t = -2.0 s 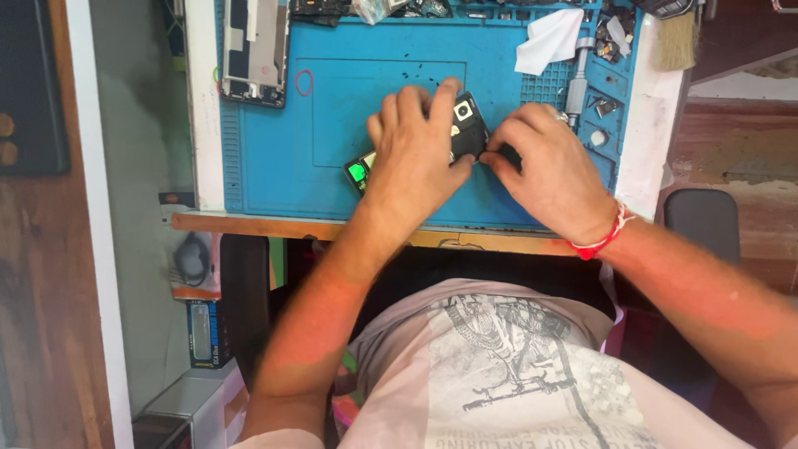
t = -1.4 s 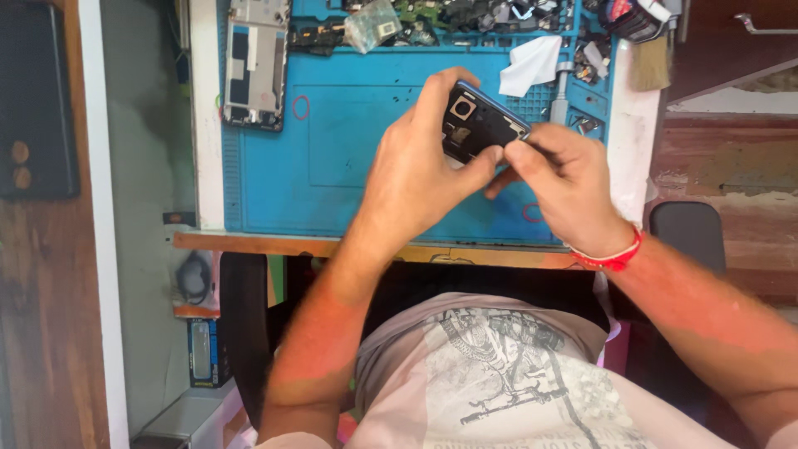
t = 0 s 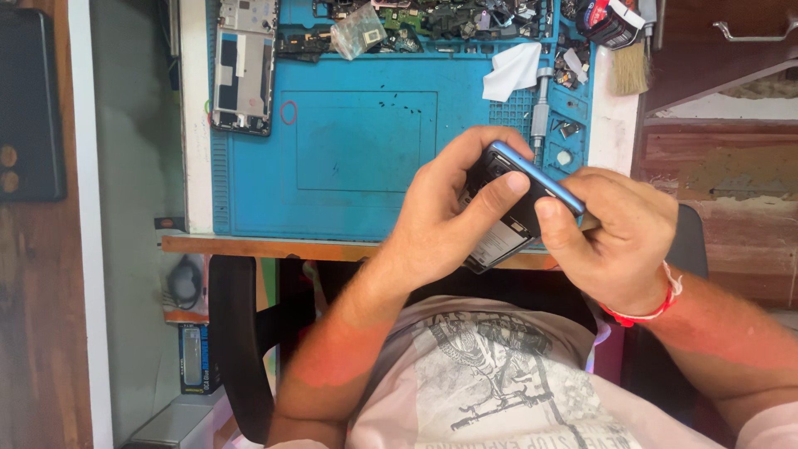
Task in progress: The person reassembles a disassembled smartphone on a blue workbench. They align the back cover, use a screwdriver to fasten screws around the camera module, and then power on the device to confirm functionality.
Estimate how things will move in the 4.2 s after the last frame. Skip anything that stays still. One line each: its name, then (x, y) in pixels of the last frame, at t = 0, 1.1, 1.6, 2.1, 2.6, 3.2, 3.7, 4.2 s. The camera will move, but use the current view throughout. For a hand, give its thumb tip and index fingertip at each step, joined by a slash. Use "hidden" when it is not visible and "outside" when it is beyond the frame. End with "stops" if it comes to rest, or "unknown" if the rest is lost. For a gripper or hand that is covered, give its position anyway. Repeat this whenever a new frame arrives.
opened blue smartphone: (509, 212) (503, 226) (517, 250) (526, 266) (506, 251) (507, 237) (518, 234) (517, 230)
left hand: (522, 181)/(521, 163) (494, 165)/(521, 157) (477, 182)/(511, 138) (475, 193)/(507, 146) (475, 189)/(507, 165) (484, 186)/(512, 177) (521, 208)/(522, 191) (496, 185)/(523, 174)
right hand: (540, 199)/(555, 199) (551, 198)/(561, 198) (572, 168)/(556, 172) (565, 166)/(541, 176) (552, 183)/(539, 183) (546, 209)/(554, 203) (549, 216)/(567, 211) (552, 212)/(567, 210)

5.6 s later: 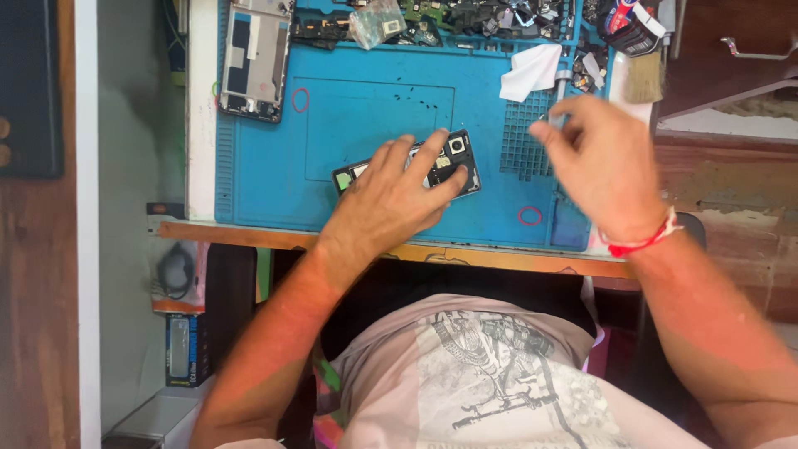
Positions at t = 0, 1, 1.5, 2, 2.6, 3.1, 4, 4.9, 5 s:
silver precision screwdriver: (559, 100) (474, 42) (486, 51) (500, 87) (496, 89) (498, 84) (500, 86) (474, 122) (471, 123)
left hand: (438, 192)/(461, 169) (441, 209)/(454, 174) (441, 206)/(455, 170) stops
right hand: (528, 137)/(551, 118) (461, 67)/outside (479, 67)/outside (488, 113)/(541, 42) (486, 113)/(534, 43) (492, 101)/(536, 34) (494, 108)/(541, 39) (470, 133)/(476, 97) (475, 131)/(477, 103)

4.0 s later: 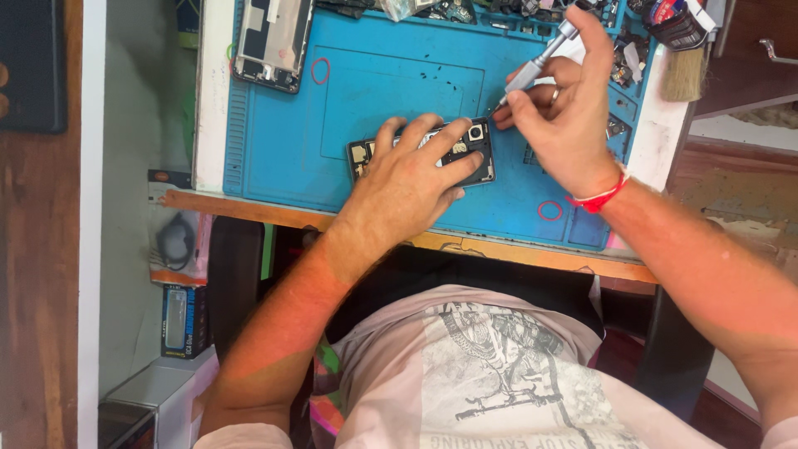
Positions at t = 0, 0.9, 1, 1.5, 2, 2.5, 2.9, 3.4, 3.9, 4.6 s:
silver precision screwdriver: (526, 75) (502, 110) (499, 111) (501, 106) (502, 108) (494, 34) (509, 38) (526, 88) (526, 94) (502, 134)
right hand: (518, 98)/(576, 27) (495, 122)/(510, 83) (500, 120)/(511, 89) (501, 119)/(512, 85) (499, 118)/(514, 83) (482, 60)/outside (497, 58)/outside (511, 110)/(562, 33) (511, 121)/(568, 44) (504, 144)/(511, 114)

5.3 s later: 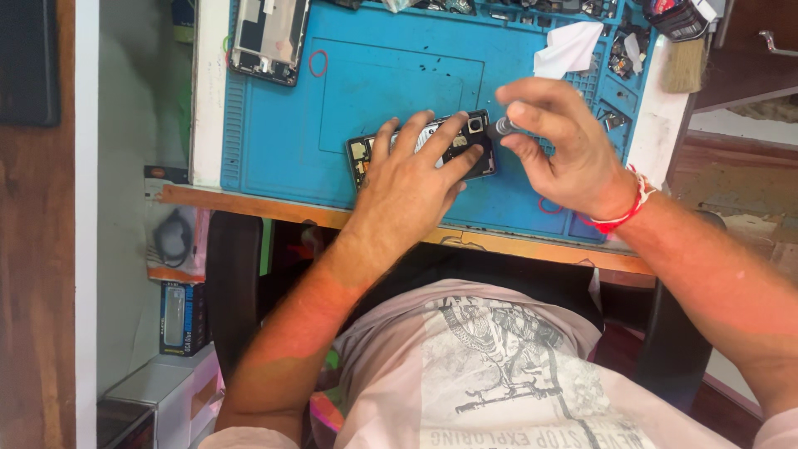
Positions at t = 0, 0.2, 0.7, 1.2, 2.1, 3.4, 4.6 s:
silver precision screwdriver: (504, 126) (507, 120) (479, 21) (519, 79) (515, 87) (491, 125) (490, 120)
left hand: (460, 187)/(478, 151) (461, 187)/(478, 151) (457, 178)/(470, 136) (450, 180)/(467, 155) (463, 178)/(469, 155) (459, 179)/(468, 156) (413, 66)/(413, 61)
right hand: (502, 140)/(515, 102) (501, 138)/(518, 93) (472, 47)/outside (510, 101)/(555, 21) (503, 113)/(552, 39) (497, 132)/(505, 105) (487, 139)/(502, 94)

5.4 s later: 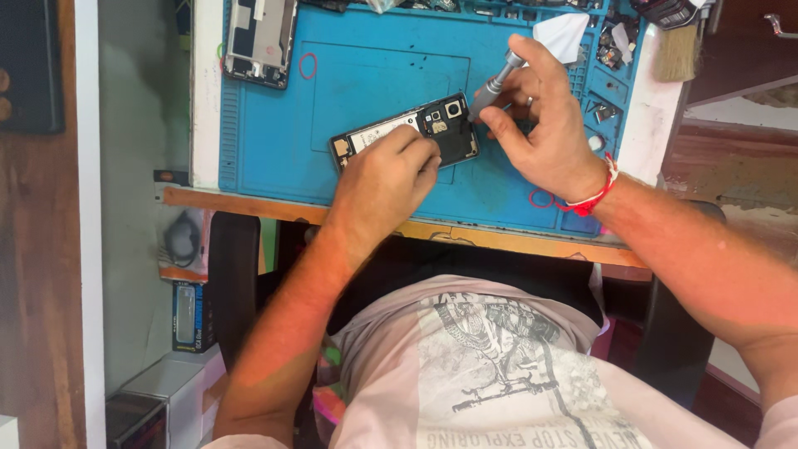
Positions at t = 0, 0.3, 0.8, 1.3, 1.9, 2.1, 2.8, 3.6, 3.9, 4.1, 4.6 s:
silver precision screwdriver: (489, 91) (487, 93) (483, 106) (465, 118) (462, 125) (442, 163) (445, 152) (452, 146) (489, 92) (491, 90) (473, 92)
left hand: (436, 162)/(431, 157) (425, 178)/(430, 161) (424, 177)/(427, 165) (422, 177)/(428, 167) (420, 177)/(427, 166) (422, 168)/(423, 160) (399, 75)/(398, 66) (413, 120)/(408, 114) (433, 131)/(430, 124) (427, 140)/(430, 130) (420, 147)/(422, 130)
right hand: (488, 117)/(521, 47) (485, 119)/(520, 44) (477, 135)/(521, 53) (459, 151)/(489, 68) (454, 154)/(468, 96) (458, 163)/(431, 159) (446, 163)/(439, 140) (452, 165)/(459, 117) (481, 120)/(530, 47) (482, 117)/(532, 43) (467, 118)/(515, 37)

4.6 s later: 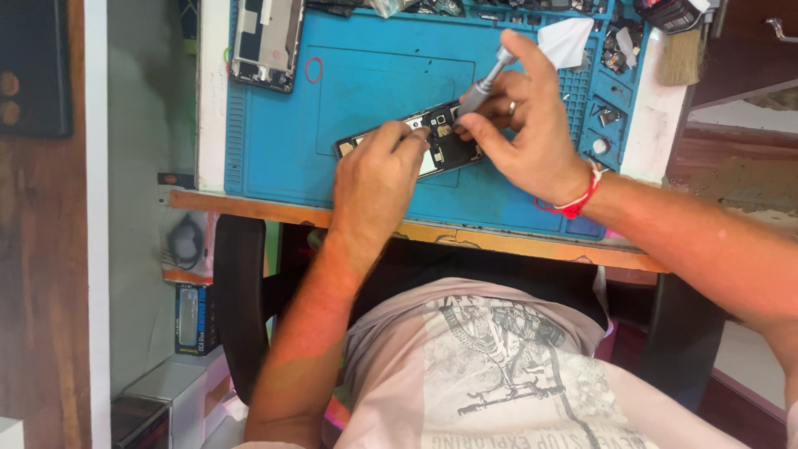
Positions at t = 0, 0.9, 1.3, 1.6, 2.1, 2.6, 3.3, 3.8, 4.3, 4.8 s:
silver precision screwdriver: (478, 95) (469, 96) (435, 129) (440, 127) (442, 123) (455, 113) (480, 65) (461, 67) (439, 102) (442, 112)
left hand: (424, 150)/(426, 133) (410, 153)/(426, 133) (410, 151)/(418, 134) (402, 89)/(402, 79) (409, 45)/(408, 48) (429, 104)/(422, 99) (425, 125)/(428, 108) (430, 124)/(425, 112) (423, 118)/(417, 103) (425, 67)/(424, 59)
right hand: (471, 121)/(519, 40) (463, 124)/(504, 49) (448, 143)/(431, 119) (444, 140)/(437, 113) (443, 138)/(440, 106) (453, 136)/(465, 77) (471, 95)/(519, 12) (451, 98)/(494, 14) (449, 110)/(433, 80) (444, 120)/(438, 92)

